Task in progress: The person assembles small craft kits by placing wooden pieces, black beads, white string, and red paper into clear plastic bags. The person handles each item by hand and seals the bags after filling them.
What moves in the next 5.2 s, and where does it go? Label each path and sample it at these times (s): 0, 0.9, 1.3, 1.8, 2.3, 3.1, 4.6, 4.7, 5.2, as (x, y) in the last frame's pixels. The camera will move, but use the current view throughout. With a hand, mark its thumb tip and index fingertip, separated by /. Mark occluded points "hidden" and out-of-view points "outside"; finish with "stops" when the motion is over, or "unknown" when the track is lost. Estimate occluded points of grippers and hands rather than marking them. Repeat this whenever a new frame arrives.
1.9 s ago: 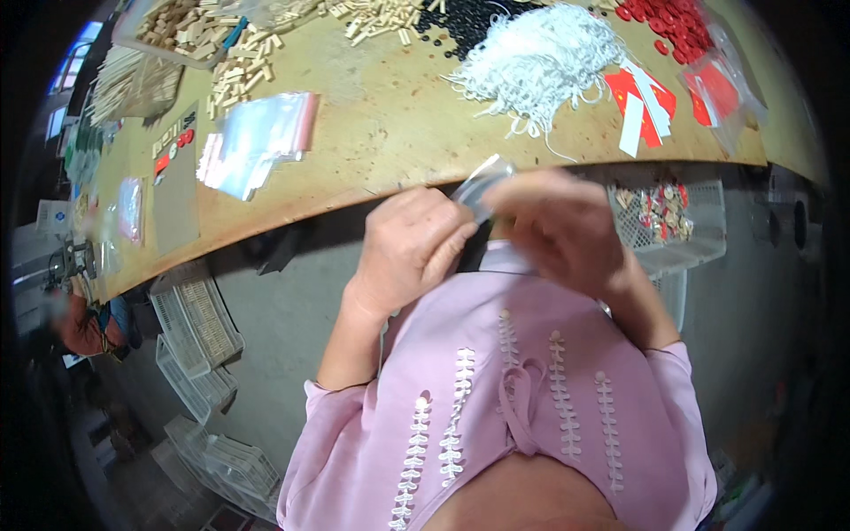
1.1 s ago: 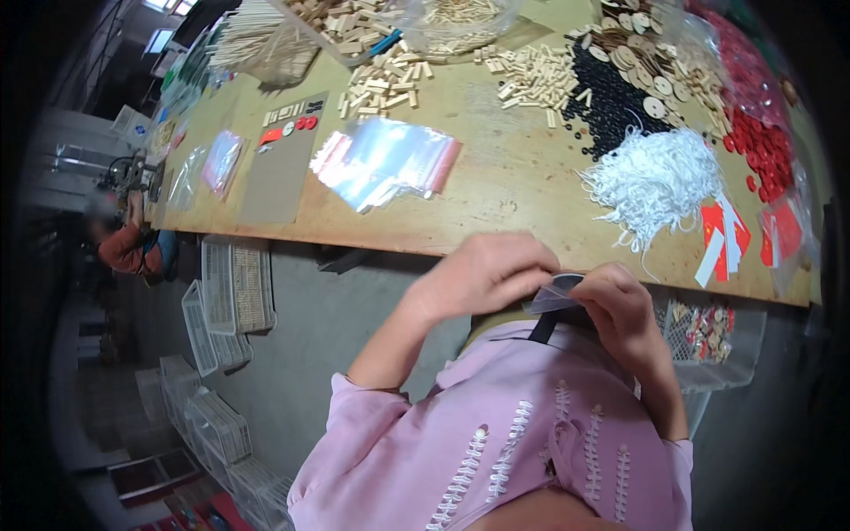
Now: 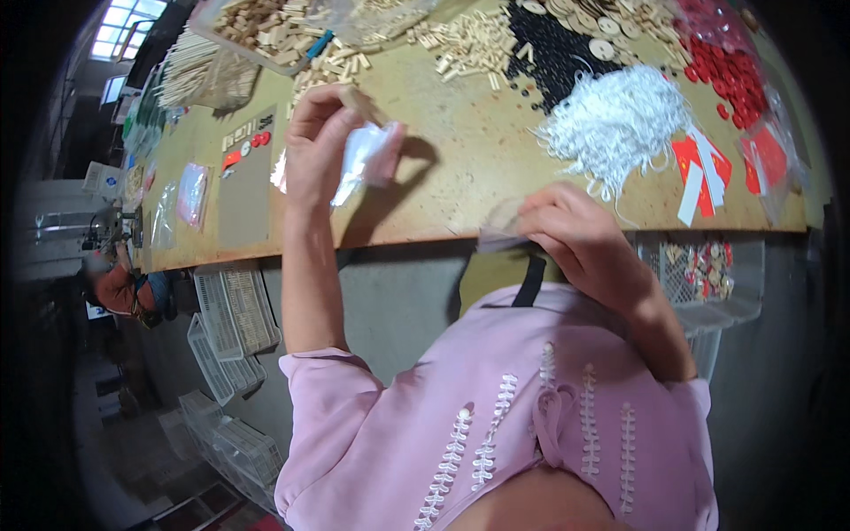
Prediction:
clear zip bag: (503, 228) (526, 239) (523, 229) (517, 230) (515, 241) (528, 240) (552, 233) (549, 230) (554, 250)
small wooden block: (363, 109) (534, 240) (535, 235) (515, 220) (522, 249) hidden hidden hidden hidden
thin wooden peg: hidden (417, 43) (393, 65) hidden hidden hidden hidden hidden hidden
bunch of short wooden dowels: hidden hidden hidden hidden hidden (455, 30) (515, 104) (539, 152) hidden
left hand: (354, 113)/(349, 95) (431, 49)/(417, 39) (402, 72)/(390, 59) (505, 234)/(527, 200) (468, 54)/(453, 32) (460, 25)/(456, 21) (500, 93)/(523, 93) (523, 125)/(550, 141) (540, 190)/(552, 212)
right hand: (536, 235)/(525, 233) (551, 267)/(545, 258) (553, 251)/(546, 240) (538, 256)/(529, 245) (540, 264)/(535, 257) (547, 263)/(548, 255) (576, 256)/(571, 245) (574, 258)/(567, 245) (565, 271)/(553, 252)

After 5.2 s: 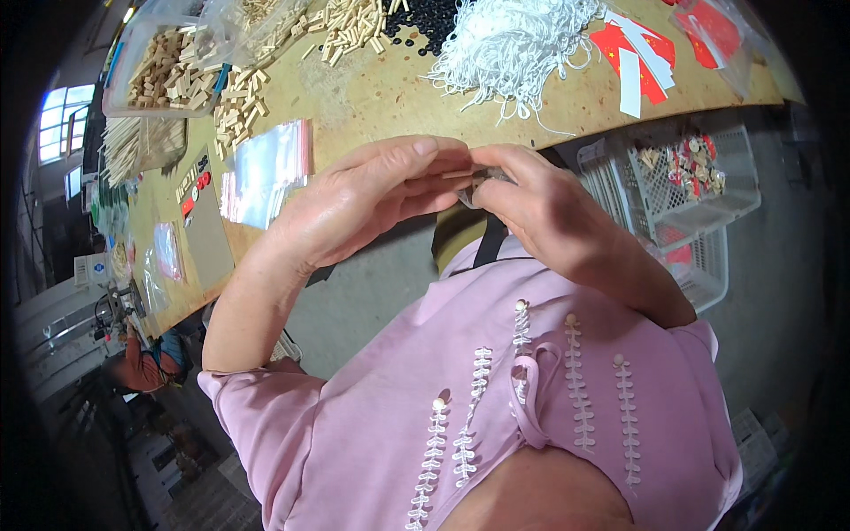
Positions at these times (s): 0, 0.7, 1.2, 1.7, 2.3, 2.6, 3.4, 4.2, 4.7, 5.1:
clear zip bag: (475, 190) (486, 195) (493, 193) (496, 198) (488, 209) (497, 196) (526, 155) (546, 159) (578, 113) (598, 76)
handful of black beads: hidden hidden outside outside (421, 32) (424, 34) (475, 92) (536, 112) (573, 127) (593, 94)
round wooden disc: hidden hidden hidden hidden hidden hidden hidden hidden outside (587, 24)
left hand: (424, 133)/(464, 151) outside outside outside (387, 20)/(434, 5) (403, 26)/(439, 8) (417, 63)/(480, 50) (460, 100)/(524, 98) outside (564, 11)/outside
right hand: (494, 208)/(478, 192) (511, 215)/(507, 206) (519, 210)/(514, 202) (519, 215)/(515, 207) (513, 220)/(507, 212) unknown

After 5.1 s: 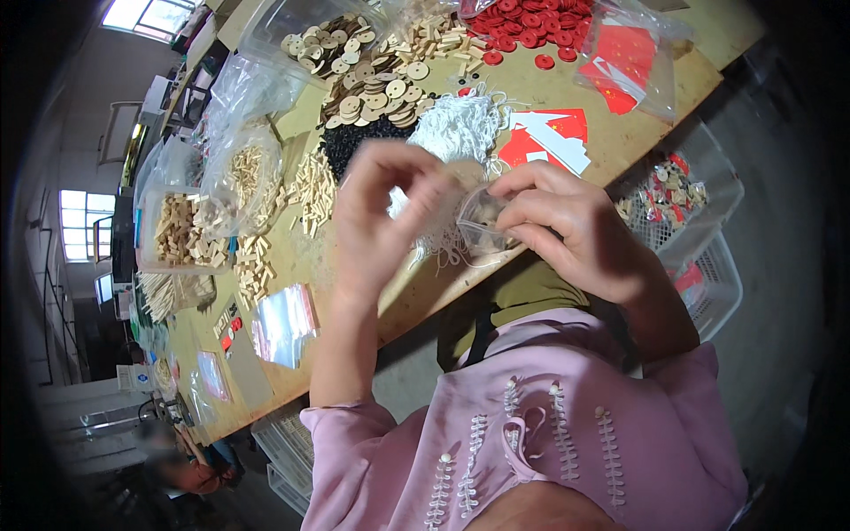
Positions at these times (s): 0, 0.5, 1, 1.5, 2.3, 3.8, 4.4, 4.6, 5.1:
clear zip bag: (485, 222) (487, 227) (491, 221) (488, 222) (491, 224) (484, 193) (475, 228) (481, 224) (481, 219)
handful of black beads: (483, 242) (482, 235) (494, 225) (490, 227) (494, 231) hidden hidden hidden hidden
round wooden disc: (464, 175) (489, 216) (489, 211) (486, 213) (489, 215) hidden hidden hidden hidden
bunch of rectangular wooden sticks: hidden hidden hidden hidden (451, 56) (481, 151) (475, 220) (483, 218) (482, 213)
left hand: (441, 174)/(429, 160) (395, 101)/(405, 89) (404, 106)/(409, 95) (455, 77)/(452, 68) (455, 65)/(447, 58) (481, 164)/(472, 156) (389, 81)/(392, 73) (432, 57)/(434, 42) (444, 55)/(435, 47)
right hand: (515, 233)/(509, 226) (518, 243)/(512, 233) (520, 235)/(515, 227) (516, 240)/(508, 229) (520, 240)/(515, 229) (517, 201)/(505, 189) (499, 242)/(490, 230) (503, 243)/(493, 229) (505, 237)/(497, 223)

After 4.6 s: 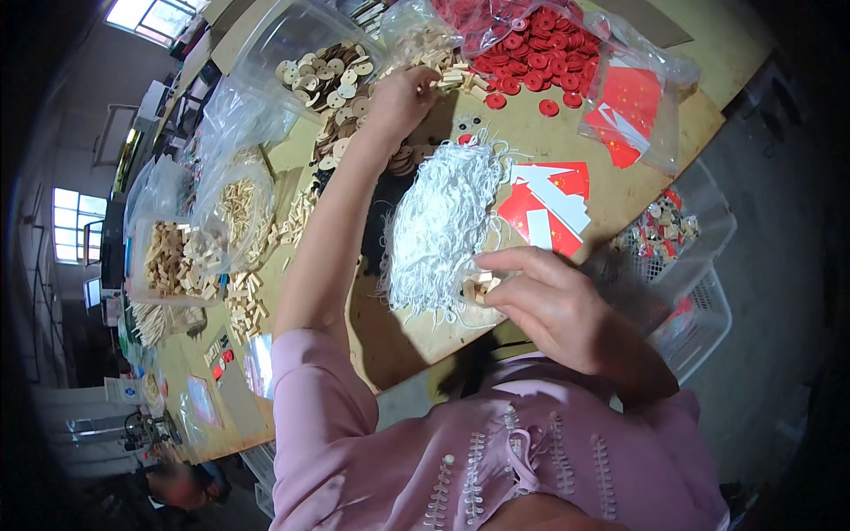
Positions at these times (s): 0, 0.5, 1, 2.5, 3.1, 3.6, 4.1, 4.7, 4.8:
clear zip bag: (481, 292) (481, 287) (482, 290) (487, 294) (550, 311) (559, 306) (507, 324) (439, 394) (441, 396)
bunch of rectangular wooden sticks: (483, 285) (483, 281) (482, 283) (489, 285) (556, 311) (566, 301) hidden hidden hidden
small wooden pegs: hidden (444, 78) (424, 76) hidden hidden hidden hidden hidden hidden
red plastic wheels: hidden hidden hidden hidden (499, 84) (532, 104) (485, 284) (441, 393) (443, 396)
left hand: (431, 94)/(434, 78) (444, 90)/(434, 81) (434, 81)/(434, 75) (443, 198)/(445, 189) (499, 103)/(494, 87) (541, 109)/(532, 105) (514, 299)/(514, 278) (421, 386)/(416, 366) (420, 390)/(415, 374)
right hand: (502, 310)/(492, 299) (504, 304)/(497, 293) (503, 303)/(496, 294) (510, 316)/(504, 309) (568, 337)/(575, 325) (582, 320)/(585, 314) (537, 319)/(530, 318) (458, 383)/(447, 382) (457, 385)/(445, 386)

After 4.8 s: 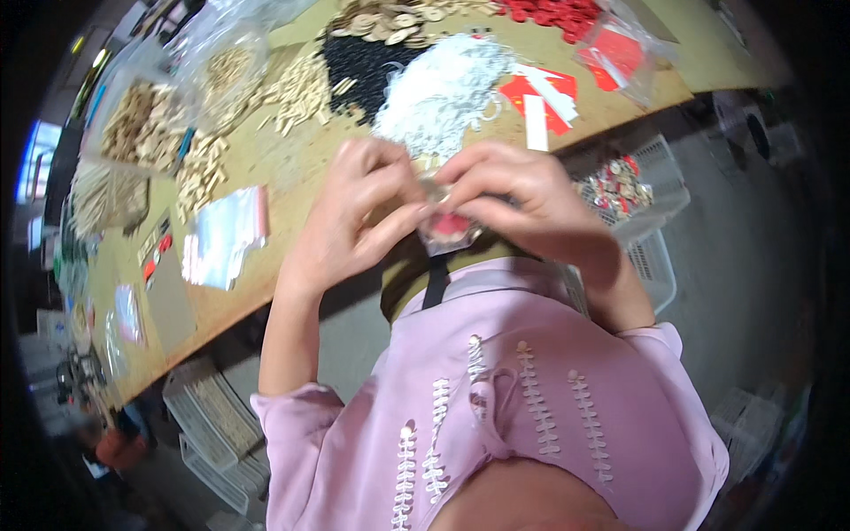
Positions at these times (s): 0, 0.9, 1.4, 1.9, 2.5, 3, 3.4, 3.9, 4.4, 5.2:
clear zip bag: (448, 223) (416, 215) (438, 231) (435, 238) (434, 238) (441, 264) (425, 245) (418, 233) (428, 243) (436, 243)
red flag paper strip with white back: (535, 123) (550, 120) (448, 161) (439, 229) (435, 234) (443, 274) (424, 258) hidden hidden hidden
white string: hidden hidden hidden hidden hidden hidden (441, 180) (440, 191) (427, 231) (437, 241)
red plastic wheels: (449, 223) (419, 222) (440, 233) hidden hidden hidden hidden hidden hidden hidden
left hand: (424, 214)/(419, 197) (409, 247)/(405, 241) (417, 233)/(419, 224) (424, 223)/(419, 215) (423, 221)/(418, 215) (435, 260)/(433, 254) (414, 255)/(409, 250) (413, 251)/(408, 245) (428, 264)/(423, 256) (433, 264)/(429, 256)
right hand: (467, 209)/(455, 206) (565, 116)/(560, 111) (481, 114)/(468, 109) (453, 196)/(446, 200) (453, 228)/(447, 222) (457, 254)/(462, 248) (454, 201)/(458, 199) (462, 200)/(459, 196) (449, 216)/(435, 216) (472, 233)/(450, 229)

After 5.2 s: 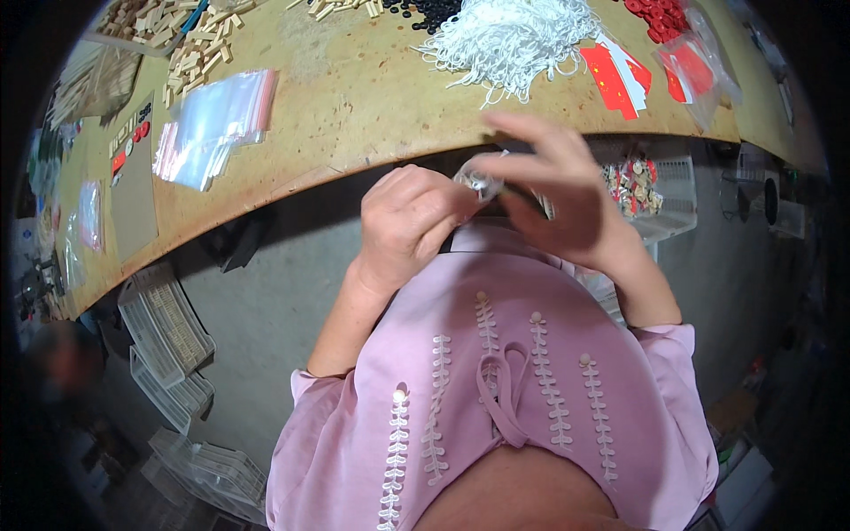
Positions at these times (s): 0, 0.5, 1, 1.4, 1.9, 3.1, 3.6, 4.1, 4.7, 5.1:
clear zip bag: (478, 183) (483, 182) (485, 204) (481, 197) (472, 197) (491, 207) (499, 200) hidden hidden hidden
clear zip bag: hidden hidden hidden hidden hidden hidden hidden (233, 111) (394, 139) (466, 152)
red flag paper strip with white back: hidden (488, 189) (487, 210) (488, 204) (477, 206) hidden (505, 207) hidden hidden hidden
left hand: (466, 206)/(468, 196) (471, 200)/(469, 195) (453, 183)/(449, 175) (455, 176)/(453, 162) (437, 170)/(431, 157) (481, 198)/(477, 193) (451, 216)/(449, 215) (233, 111)/(218, 119) (350, 138)/(351, 137) (456, 180)/(449, 159)
right hand: (519, 185)/(502, 172) (509, 201)/(490, 165) (510, 186)/(506, 167) (487, 183)/(480, 170) (510, 175)/(502, 164) (495, 194)/(493, 186) (529, 174)/(523, 172) (687, 173)/(688, 161) (473, 158)/(457, 160) (472, 171)/(473, 188)

